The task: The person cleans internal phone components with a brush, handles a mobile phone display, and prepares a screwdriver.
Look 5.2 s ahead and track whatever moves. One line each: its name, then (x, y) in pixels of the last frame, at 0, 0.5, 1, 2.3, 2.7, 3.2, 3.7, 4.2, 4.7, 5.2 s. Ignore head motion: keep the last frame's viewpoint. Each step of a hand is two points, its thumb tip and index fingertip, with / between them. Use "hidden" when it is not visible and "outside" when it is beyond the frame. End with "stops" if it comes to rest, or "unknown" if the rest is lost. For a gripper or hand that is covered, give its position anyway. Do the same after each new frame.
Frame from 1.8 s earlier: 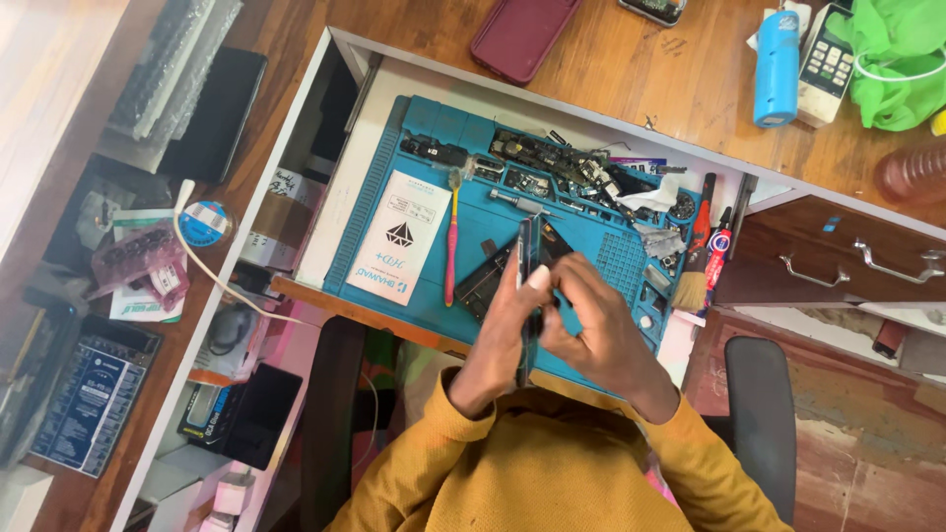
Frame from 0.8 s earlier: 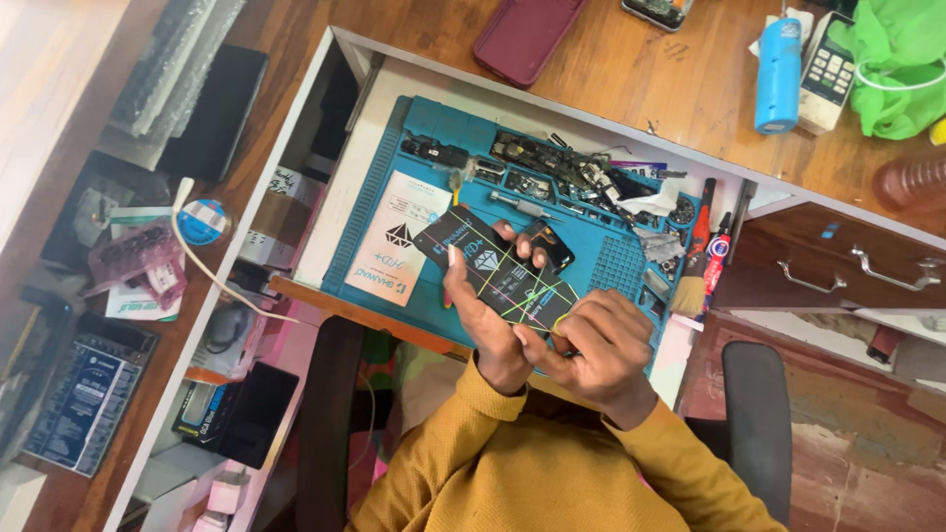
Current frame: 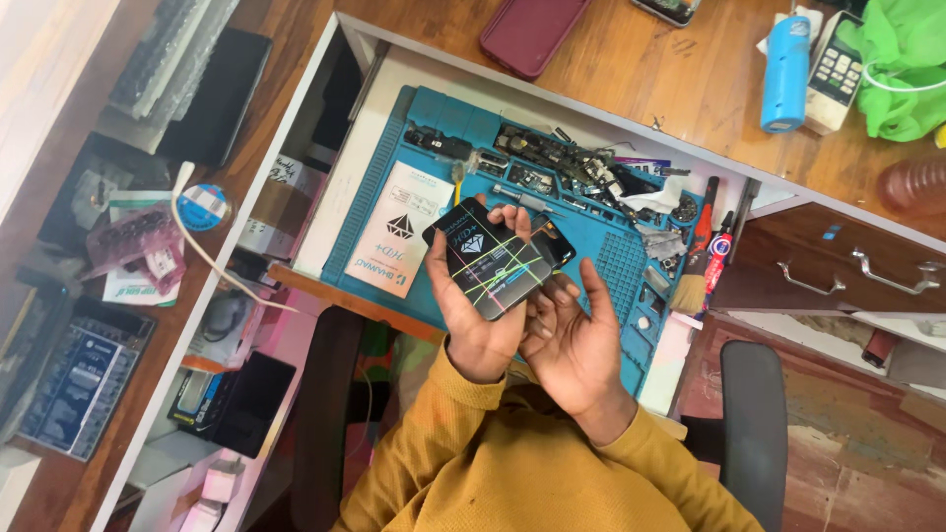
phone display assembly with battery: (488, 259) (505, 267) (457, 255) (417, 224) (443, 271) (454, 285) (473, 287) (501, 291) (556, 297) (568, 287)
yellow-green rubber bands: (506, 270) (542, 289) (557, 287) (592, 290) (633, 241) (634, 244) (626, 249) stops
thin pink rubber band: (485, 282) (483, 277) (466, 249) (430, 243) (449, 286) (467, 282) (485, 279) (488, 292) hidden hidden
left hand: (439, 227)/(479, 201) (468, 234)/(520, 204) (412, 226)/(447, 174) (376, 207)/(384, 151) (418, 245)/(431, 210) (434, 257)/(450, 239) (458, 259)/(478, 240) (502, 269)/(513, 209) (553, 330)/(514, 219) (588, 347)/(509, 214)
right hand: (586, 270)/(576, 300) (615, 316)/(590, 343) (535, 307)/(540, 291) (561, 294)/(591, 321) (624, 251)/(613, 241) (643, 246)/(626, 231) (624, 257)/(635, 247) (630, 254)/(639, 231) (586, 272)/(576, 254) (595, 274)/(590, 249)

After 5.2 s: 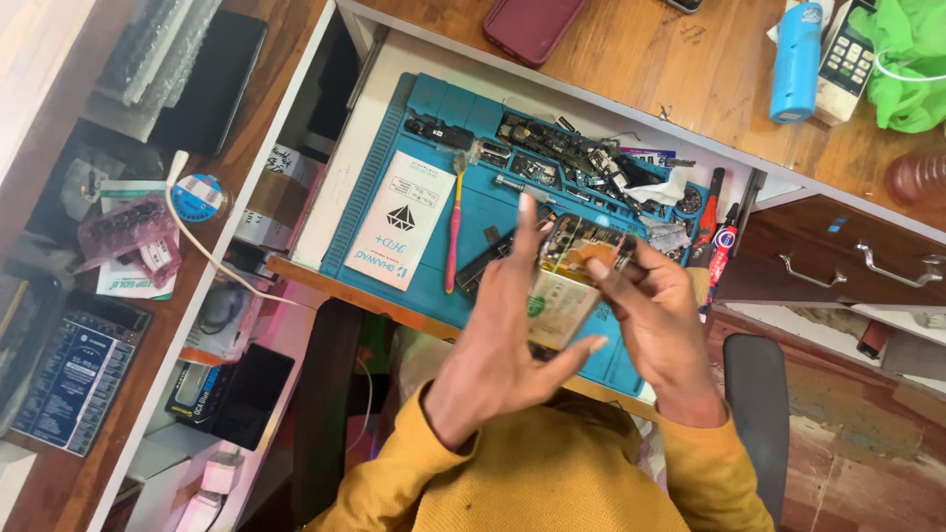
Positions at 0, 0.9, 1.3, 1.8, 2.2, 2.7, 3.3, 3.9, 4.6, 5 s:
phone display assembly with battery: (573, 281) (541, 273) (546, 272) (508, 243) (537, 263) (551, 271) (455, 246) (499, 279) (542, 286) (644, 281)
black phone frame: (485, 270) (485, 270) (485, 270) (485, 270) (485, 270) (485, 270) (485, 270) (485, 270) (485, 270) (531, 260)
thin pink rubber band: hidden hidden hidden hidden hidden (595, 243) (669, 220) (632, 239) hidden hidden
left hand: (595, 344)/(515, 206) (523, 266)/(533, 203) (554, 291)/(560, 228) (469, 210)/(533, 188) (562, 286)/(532, 179) (552, 298)/(573, 220) (473, 259)/(421, 174) (513, 287)/(480, 193) (539, 261)/(549, 223) (548, 292)/(527, 212)
right hand: (601, 267)/(595, 241) (547, 280)/(559, 269) (610, 261)/(584, 285) (531, 344)/(520, 348) (565, 242)/(576, 233) (625, 253)/(603, 261) (675, 237)/(656, 209) (626, 242)/(637, 238) (582, 299)/(561, 286) (656, 301)/(653, 272)

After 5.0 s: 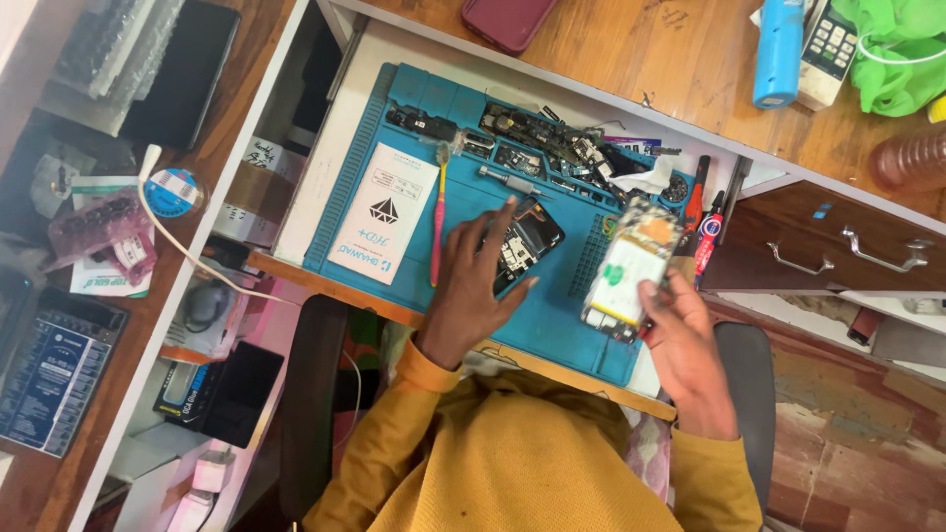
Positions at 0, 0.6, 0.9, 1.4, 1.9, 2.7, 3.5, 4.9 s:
phone display assembly with battery: (631, 270) (602, 269) (573, 266) (567, 270) (579, 270) (601, 288) (582, 286) (566, 290)
black phone frame: (513, 251) (493, 251) (483, 249) (472, 256) stops
phone motherboard: (519, 245) (519, 245) (519, 245) (519, 245) (519, 245) (519, 245) (519, 245) (422, 244)
white packet with diamond logo: (383, 213) (383, 213) (383, 213) (382, 202) (375, 211) (569, 273) (566, 248) (566, 248)
left hand: (534, 283)/(511, 202) (506, 285)/(476, 221) (509, 273)/(477, 218) (405, 234)/(395, 210) (404, 248)/(331, 186) (562, 282)/(542, 237) (485, 272)/(456, 216) (468, 284)/(459, 259)
right hand: (643, 290)/(641, 261) (622, 281)/(617, 256) (592, 281)/(586, 251) (586, 278)/(578, 252) (597, 280)/(593, 258) (619, 295)/(616, 278) (587, 301)/(615, 276) (502, 227)/(500, 210)

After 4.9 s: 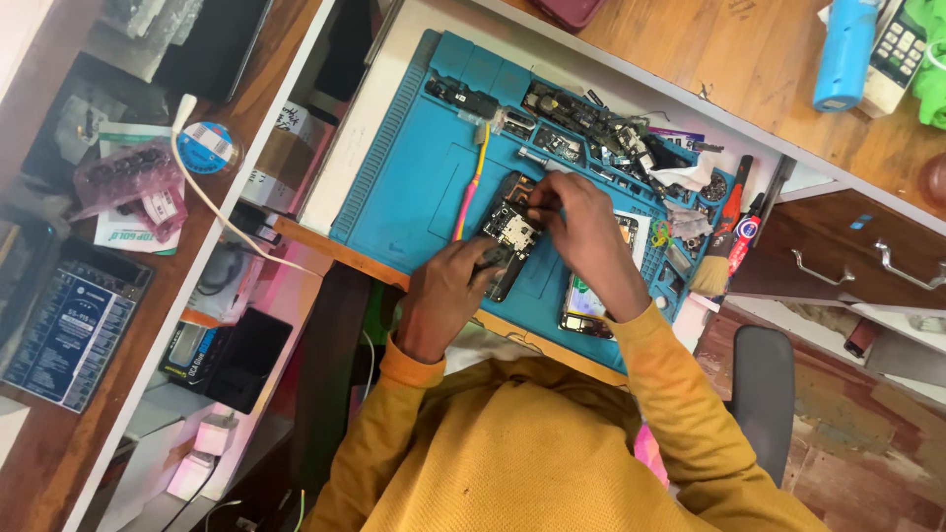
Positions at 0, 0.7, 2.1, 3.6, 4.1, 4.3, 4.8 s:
phone motherboard: (513, 229) (515, 225) (608, 241) stops
left hand: (499, 269)/(493, 242) (496, 264)/(492, 250) (570, 252)/(566, 235) (592, 269)/(607, 238) (601, 275)/(609, 245) (601, 273)/(612, 243) (603, 284)/(611, 248)
right hand: (538, 213)/(540, 194) (536, 214)/(547, 204) (633, 270)/(623, 248) (633, 241)/(635, 215) (632, 257)/(645, 217) (635, 259)/(637, 218) (621, 299)/(638, 269)

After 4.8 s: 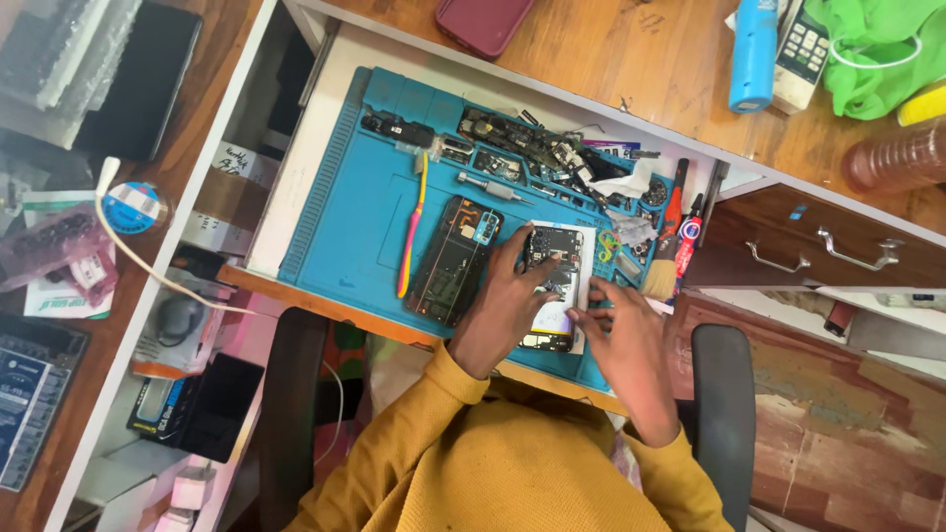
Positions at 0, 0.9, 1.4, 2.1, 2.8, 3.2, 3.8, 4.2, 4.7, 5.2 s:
silver precision screwdriver: (489, 186) (489, 186) (489, 186) (489, 186) (474, 182) (453, 175) (507, 186) (513, 222) (517, 217) (512, 224)
left hand: (554, 298)/(557, 262) (552, 298)/(555, 265) (545, 297)/(551, 267) (419, 244)/(417, 227) (413, 235)/(413, 225) (419, 241)/(419, 225) stops
right hand: (574, 310)/(588, 279) (688, 291)/(696, 291) (667, 302)/(685, 270) (580, 213)/(589, 192) (519, 199)/(502, 171) (447, 155)/(498, 176) (510, 190)/(508, 163) (495, 244)/(521, 183) (501, 235)/(521, 175) (500, 244)/(514, 184)

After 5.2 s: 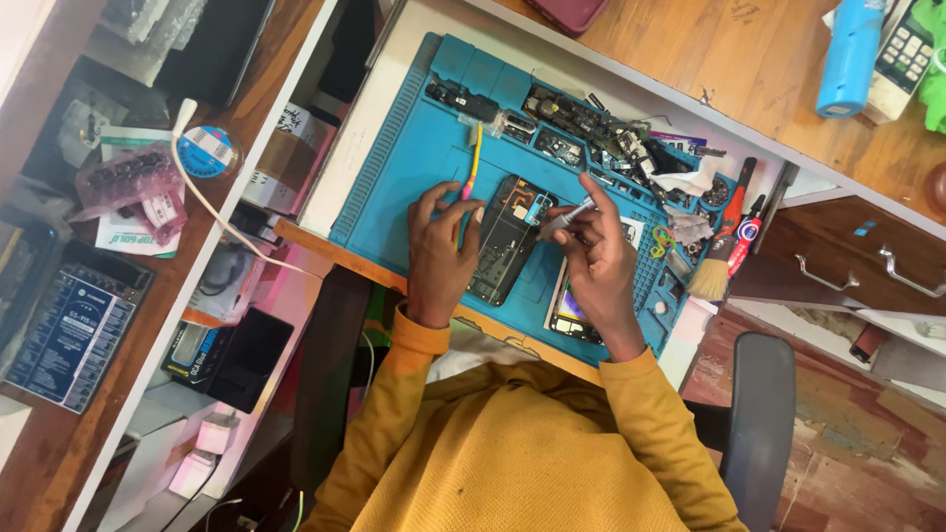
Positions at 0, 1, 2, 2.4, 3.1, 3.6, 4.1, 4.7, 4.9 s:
silver precision screwdriver: (569, 216) (520, 217) (550, 212) (564, 209) (571, 207) (559, 213) (552, 213) (555, 217) (540, 226)
left hand: (480, 217)/(481, 206) (458, 216)/(462, 193) (467, 210)/(471, 195) (526, 255)/(507, 220) (504, 239)/(508, 234) (485, 219)/(485, 218) (494, 228)/(492, 227) (486, 225)/(487, 223) (479, 219)/(479, 218)
right hand: (558, 235)/(583, 175) (512, 235)/(531, 171) (545, 230)/(568, 170) (551, 220)/(591, 168) (561, 218)/(603, 169) (547, 229)/(580, 173) (540, 228)/(574, 172) (540, 227)/(578, 175) (532, 241)/(553, 183)

